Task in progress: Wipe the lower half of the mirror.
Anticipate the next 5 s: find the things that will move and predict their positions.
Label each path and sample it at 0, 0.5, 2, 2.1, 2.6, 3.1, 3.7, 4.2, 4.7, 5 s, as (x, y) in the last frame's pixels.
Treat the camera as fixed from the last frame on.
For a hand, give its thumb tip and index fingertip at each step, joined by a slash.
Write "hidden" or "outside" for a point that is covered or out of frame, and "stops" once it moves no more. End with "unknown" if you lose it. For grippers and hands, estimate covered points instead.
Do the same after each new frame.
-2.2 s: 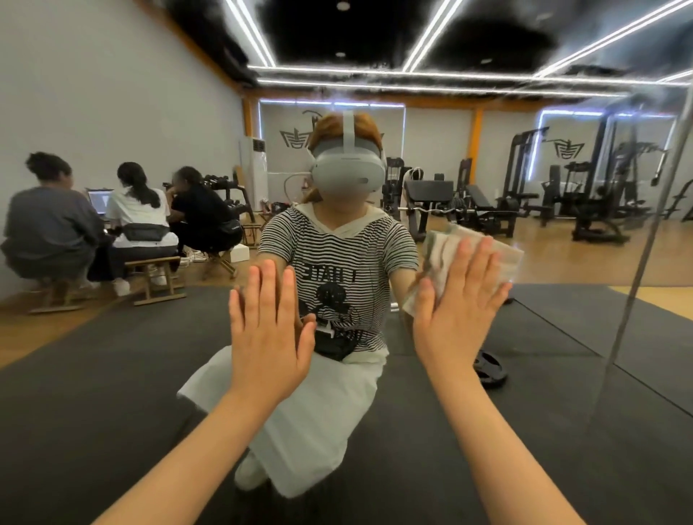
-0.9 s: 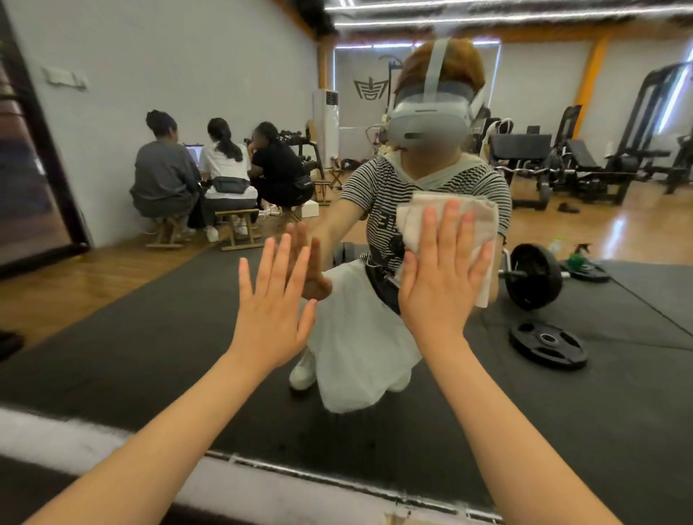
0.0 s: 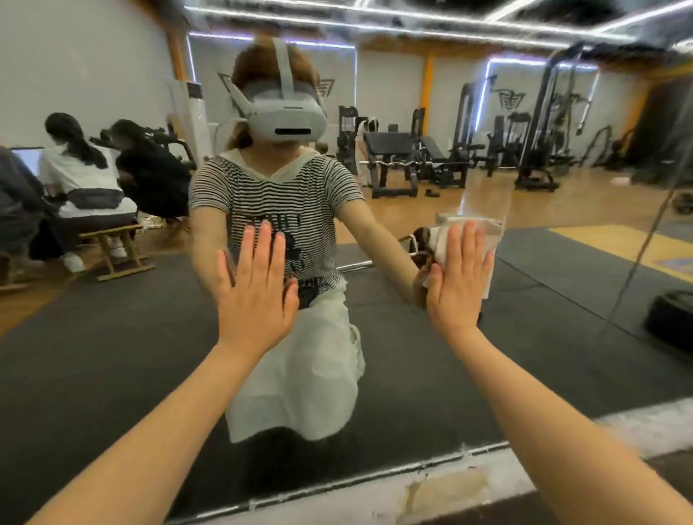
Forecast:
folded white cleaning cloth: (463, 249) (463, 252) (443, 247) (439, 254) (400, 258) (365, 278) (367, 278) (266, 267) (343, 256) (215, 264)
left hand: (292, 274)/(272, 224) (292, 276)/(275, 226) (293, 278)/(276, 228) (292, 278)/(276, 228) (291, 277)/(276, 228) (286, 284)/(277, 231) (68, 306)/(33, 252) (67, 305)/(27, 249) (69, 306)/(29, 251) (69, 306)/(32, 251)
right hand: (440, 256)/(462, 221) (445, 253)/(458, 220) (415, 259)/(442, 222) (411, 253)/(444, 225) (371, 260)/(388, 224) (338, 279)/(356, 239) (332, 287)/(355, 246) (249, 272)/(275, 232) (312, 256)/(351, 232) (195, 281)/(205, 232)

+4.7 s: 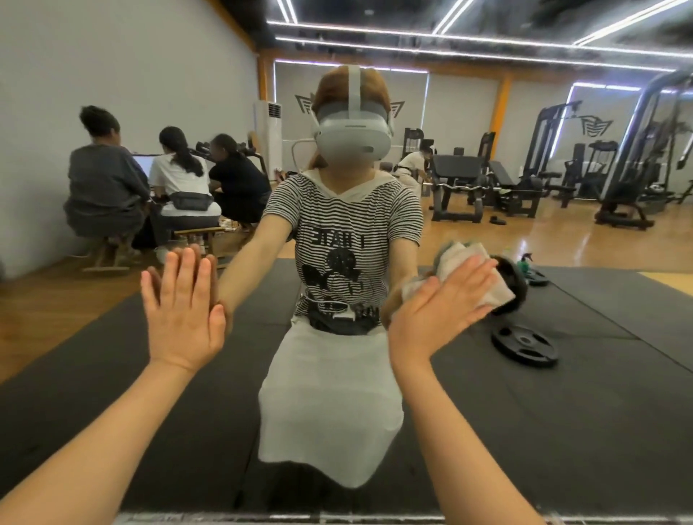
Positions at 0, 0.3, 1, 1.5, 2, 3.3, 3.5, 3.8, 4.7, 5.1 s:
folded white cleaning cloth: (466, 281) (346, 275) (333, 281) (431, 288) (429, 286) (337, 293) (337, 291) (323, 301) (167, 287) (238, 283)
left hand: (219, 298)/(203, 247) (218, 298)/(205, 248) (216, 299)/(203, 249) (220, 298)/(205, 249) (220, 295)/(199, 246) (124, 321)/(122, 259) (97, 306)/(92, 254) stops
right hand: (434, 278)/(475, 258) (322, 289)/(346, 245) (311, 299)/(324, 253) (405, 298)/(431, 261) (397, 301)/(428, 263) (309, 301)/(342, 263) (305, 301)/(344, 264) (293, 292)/(339, 264) (156, 304)/(151, 262) (214, 282)/(251, 252)

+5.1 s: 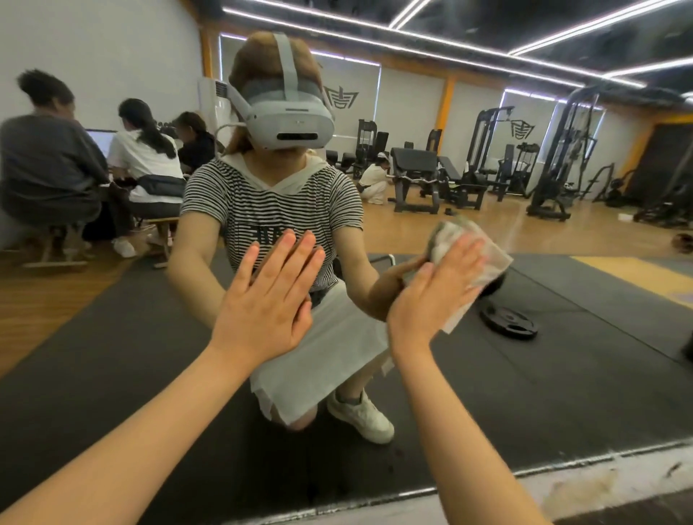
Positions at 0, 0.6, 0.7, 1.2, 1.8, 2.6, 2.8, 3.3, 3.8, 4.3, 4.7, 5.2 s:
folded white cleaning cloth: (463, 265) (521, 260) (506, 260) (369, 289) (371, 293) (279, 267) (274, 271) (168, 277) (281, 283) (177, 283) (184, 289) (178, 294)
left hand: (308, 291)/(316, 239) (307, 290)/(315, 237) (307, 290)/(315, 237) (308, 290)/(315, 239) (129, 350)/(95, 264) (62, 308)/(7, 240) (58, 313)/(2, 240) (60, 312)/outside (59, 313)/outside (45, 311)/outside (43, 309)/outside (52, 315)/(2, 249)
right hand: (432, 265)/(474, 235) (499, 265)/(535, 237) (476, 263)/(517, 237) (351, 311)/(351, 261) (343, 326)/(338, 275) (247, 296)/(244, 242) (251, 301)/(246, 251) (144, 307)/(137, 250) (248, 303)/(265, 251) (133, 320)/(144, 258) (137, 322)/(156, 262) (139, 329)/(149, 267)

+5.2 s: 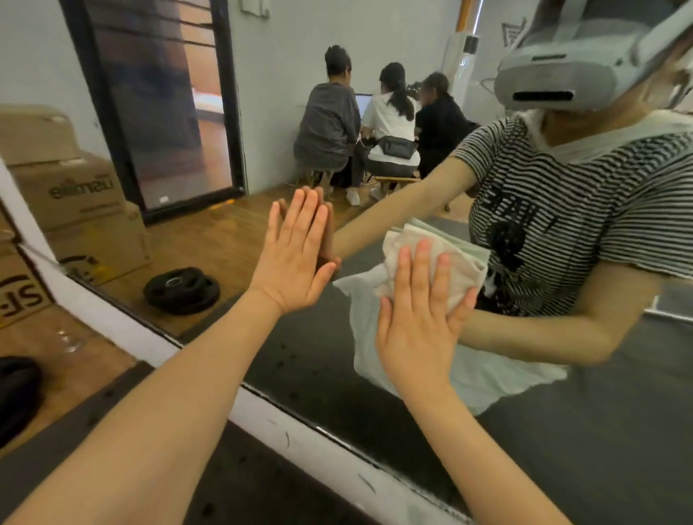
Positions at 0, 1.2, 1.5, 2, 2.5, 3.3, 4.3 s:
folded white cleaning cloth: (431, 271) (293, 222) (319, 245) (324, 262) (295, 252) (271, 247) (247, 246)
left hand: (336, 256)/(323, 199) (268, 287)/(228, 258) (270, 287)/(224, 260) (283, 287)/(226, 258) (293, 299)/(211, 271) (280, 297)/(197, 275) (266, 301)/(198, 271)
right hand: (390, 289)/(416, 240) (303, 259)/(277, 223) (317, 281)/(308, 236) (332, 298)/(308, 257) (304, 287)/(281, 250) (283, 279)/(263, 249) (244, 275)/(235, 238)

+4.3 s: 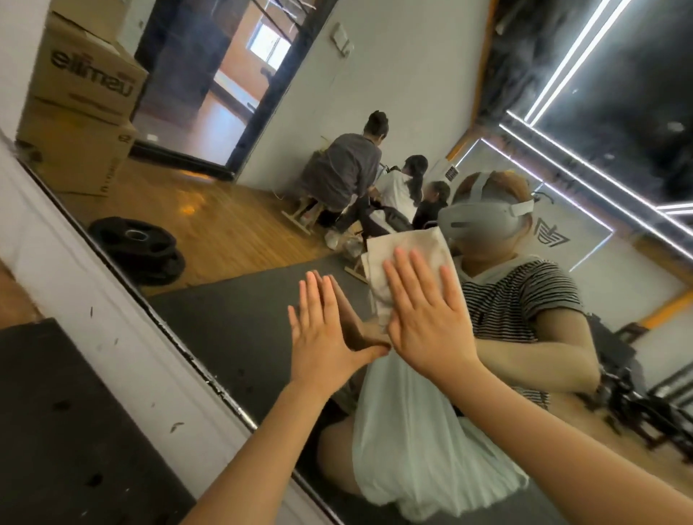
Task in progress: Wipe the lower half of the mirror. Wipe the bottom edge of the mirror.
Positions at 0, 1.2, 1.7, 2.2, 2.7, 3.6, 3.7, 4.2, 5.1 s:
folded white cleaning cloth: (412, 276) (401, 282) (395, 288) (392, 291) (399, 285) (340, 187) (357, 210) (290, 160) (299, 191)
left hand: (394, 345)/(320, 271) (280, 297)/(330, 204) (271, 298)/(330, 206) (273, 296)/(330, 207) (274, 297)/(333, 210) (260, 232)/(255, 167) (258, 224)/(236, 148) (238, 228)/(227, 138) (202, 207)/(150, 125)
right hand: (390, 306)/(394, 259) (363, 301)/(394, 255) (359, 295)/(395, 255) (355, 294)/(392, 258) (355, 289)/(395, 258) (306, 206)/(325, 151) (317, 225)/(343, 178) (258, 173)/(275, 130) (268, 206)/(287, 168)

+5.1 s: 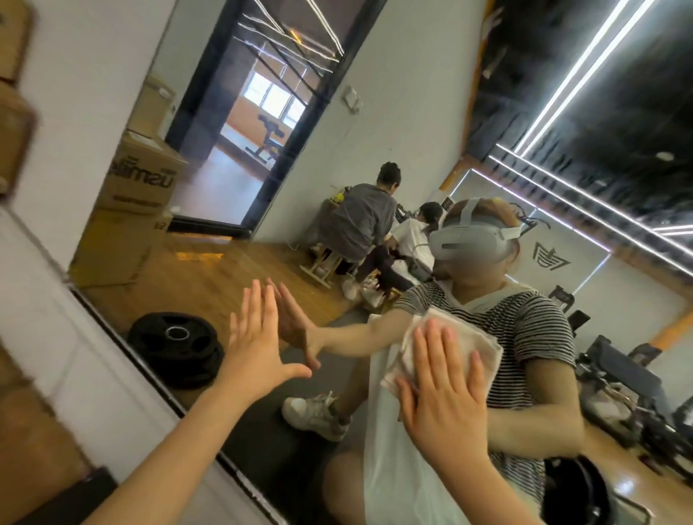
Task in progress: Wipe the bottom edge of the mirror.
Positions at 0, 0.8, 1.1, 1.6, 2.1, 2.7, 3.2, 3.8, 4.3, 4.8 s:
folded white cleaning cloth: (446, 355) (364, 309) (295, 255) (316, 279) (297, 256) (236, 217) (243, 226) (202, 189) (215, 207) (131, 134)
left hand: (319, 366)/(259, 278) (317, 370)/(261, 284) (313, 367)/(240, 291) (311, 366)/(243, 291) (293, 357)/(230, 285) (247, 322)/(191, 270) (200, 270)/(142, 251) (189, 268)/(138, 243) (198, 270)/(133, 230) (180, 265)/(116, 238)
right hand: (407, 372)/(425, 325) (337, 342)/(338, 295) (265, 279)/(266, 232) (290, 305)/(296, 266) (269, 284)/(279, 245) (207, 243)/(207, 198) (226, 259)/(229, 224) (179, 214)/(192, 183) (196, 238)/(201, 204) (114, 161)/(105, 123)

